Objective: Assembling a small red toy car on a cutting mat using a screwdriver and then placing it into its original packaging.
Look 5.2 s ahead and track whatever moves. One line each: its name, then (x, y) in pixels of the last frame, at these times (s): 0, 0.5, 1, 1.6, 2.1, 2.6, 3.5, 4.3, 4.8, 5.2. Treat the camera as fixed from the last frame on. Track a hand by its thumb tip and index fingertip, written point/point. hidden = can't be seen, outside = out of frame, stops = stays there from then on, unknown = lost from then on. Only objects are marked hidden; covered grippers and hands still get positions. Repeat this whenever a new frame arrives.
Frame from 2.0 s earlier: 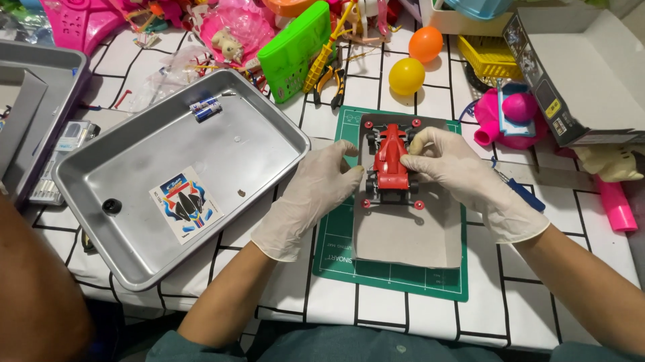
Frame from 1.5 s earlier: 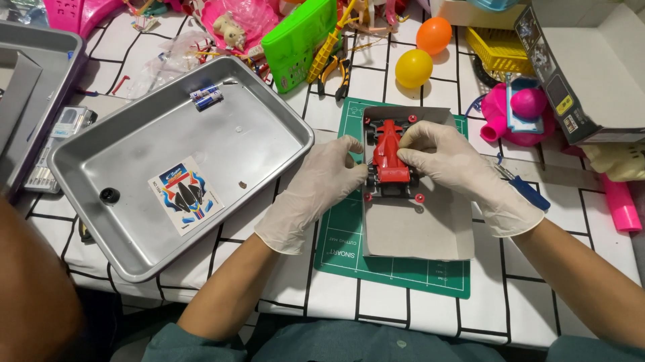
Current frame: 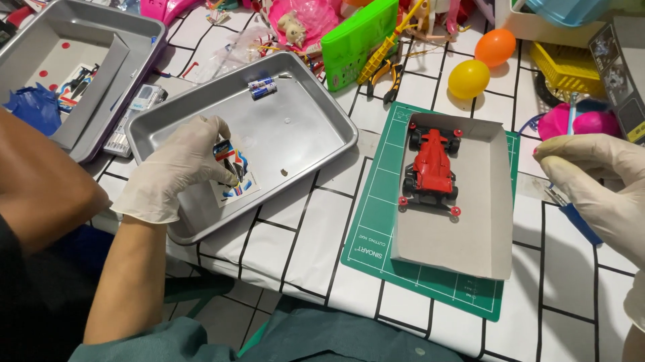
colorful sticker sheet: (233, 173) (338, 137) (477, 204) (447, 240) (456, 245) (456, 245) (456, 245) hidden hidden hidden
printed Mars Adventurer box lid: (623, 75) (623, 75) (623, 75) (623, 75) (623, 75) outside (525, 142) (478, 188) (482, 186) (473, 190)
left hand: (233, 188)/(225, 146) (314, 107)/(339, 99) (443, 190)/(444, 183) (431, 157)/(426, 157) (431, 154)/(433, 144) (426, 136)/(427, 118) (464, 116)/(465, 90) (438, 166)/(423, 139) (443, 167)/(415, 119) (450, 101)/(414, 79)
right hand: (550, 159)/(540, 153) (574, 161)/(567, 143) (503, 218)/(492, 191) (469, 231)/(454, 218) (610, 160)/outside outside (571, 180)/(571, 129) (521, 211)/(518, 158) (524, 207)/(517, 158) (518, 159)/(533, 132)

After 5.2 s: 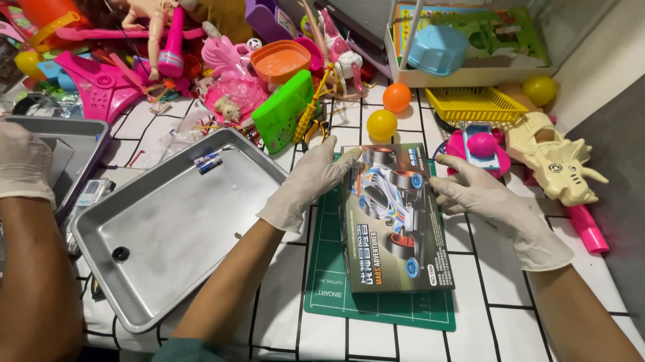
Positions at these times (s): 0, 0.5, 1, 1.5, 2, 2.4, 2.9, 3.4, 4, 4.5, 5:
left hand: (362, 149)/(334, 135) (364, 146)/(348, 159) (366, 147)/(349, 156) (372, 144)/(349, 152) (369, 151)/(351, 160) (364, 156)/(348, 165) (362, 160)/(353, 159) (411, 159)/(393, 168) (418, 159)/(403, 168) (419, 162)/(400, 170) (364, 163)/(339, 178)
right hand: (429, 183)/(437, 159) (410, 149)/(416, 166) (400, 155)/(403, 157) (410, 145)/(415, 159) (410, 142)/(416, 156) (402, 157)/(409, 164) (403, 156)/(413, 160) (396, 156)/(405, 165) (406, 156)/(412, 165) (404, 155)/(408, 166) (401, 156)/(405, 167)

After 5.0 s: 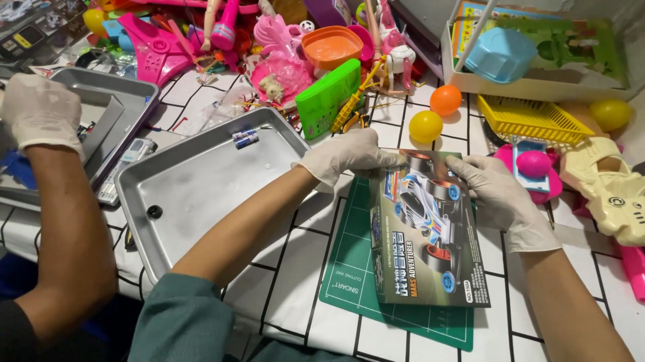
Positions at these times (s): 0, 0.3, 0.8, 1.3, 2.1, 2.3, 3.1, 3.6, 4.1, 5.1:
left hand: (404, 162)/(374, 172) (402, 157)/(384, 163) (403, 156)/(376, 162) (403, 153)/(370, 157) (403, 159)/(379, 157) (400, 163)/(380, 157) (392, 167)/(377, 160) (398, 165)/(377, 159) (394, 170)/(381, 164) (402, 172)/(376, 157)
right hand: (443, 160)/(444, 172) (444, 159)/(444, 173) (447, 157)/(449, 176) (449, 157)/(441, 170) (443, 156)/(444, 170) (442, 156)/(443, 169) (435, 162)/(438, 172) (437, 157)/(438, 159) (438, 161)/(435, 168) (435, 162)/(435, 171)

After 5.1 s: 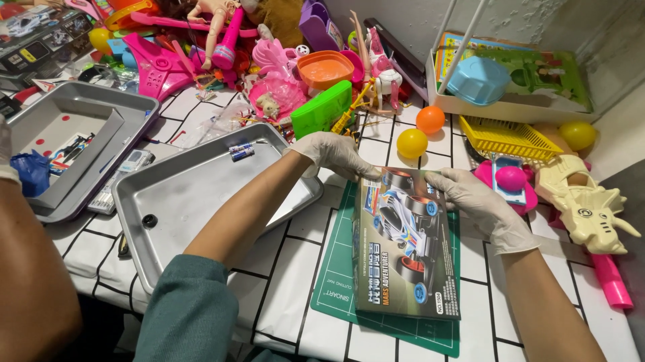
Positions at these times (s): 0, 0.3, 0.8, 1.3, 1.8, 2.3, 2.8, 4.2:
left hand: (390, 182)/(367, 169) (385, 187)/(363, 178) (382, 187)/(368, 174) (377, 191)/(365, 182) (378, 191)/(366, 181) (376, 182)/(369, 181) (378, 192)/(365, 172) (410, 258)/(399, 208)
right hand: (421, 174)/(421, 183) (417, 176)/(417, 185) (426, 174)/(428, 185) (424, 173)/(428, 186) (420, 176)/(427, 190) (425, 175)/(417, 189) (421, 178)/(427, 190) (412, 241)/(421, 203)

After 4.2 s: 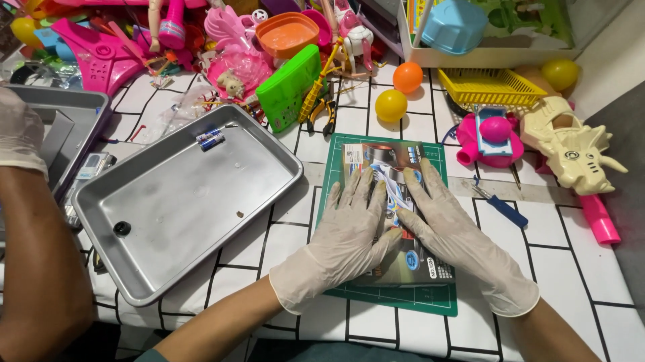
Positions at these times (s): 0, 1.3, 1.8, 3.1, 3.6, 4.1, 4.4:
printed Mars Adventurer box lid: (393, 213) (395, 217) (400, 222) (405, 267) (405, 267) (391, 267) (377, 251)
left hand: (399, 230)/(383, 180) (403, 219)/(383, 173) (363, 178)/(361, 187) (358, 203)/(358, 205) (18, 146)/(17, 158) (225, 168)/(222, 151) (358, 178)/(336, 171)
right hand: (400, 212)/(405, 171) (394, 207)/(399, 166) (443, 192)/(440, 187) unknown

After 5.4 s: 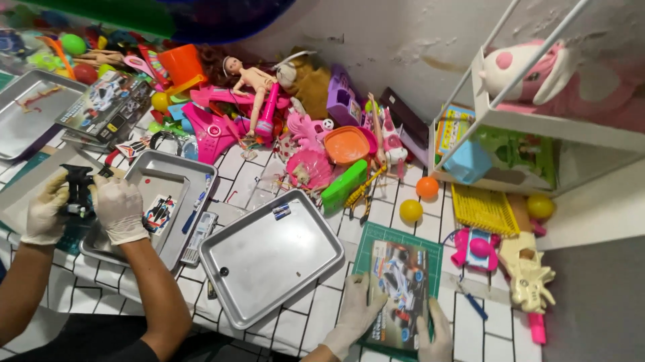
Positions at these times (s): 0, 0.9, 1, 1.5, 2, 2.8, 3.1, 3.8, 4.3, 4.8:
printed Mars Adventurer box lid: (396, 295) (387, 295) (388, 292) (392, 289) (394, 281) outside outside outside outside outside
left hand: (386, 294)/(372, 278) (389, 301)/(374, 271) (392, 302)/(378, 273) (398, 304)/(380, 273) (403, 305)/(388, 276) outside outside outside unknown
right hand: (420, 317)/(434, 300) (426, 316)/(425, 305) (426, 316)/(426, 305) (426, 317)/(428, 305) (423, 319)/(430, 312) outside outside outside outside unknown

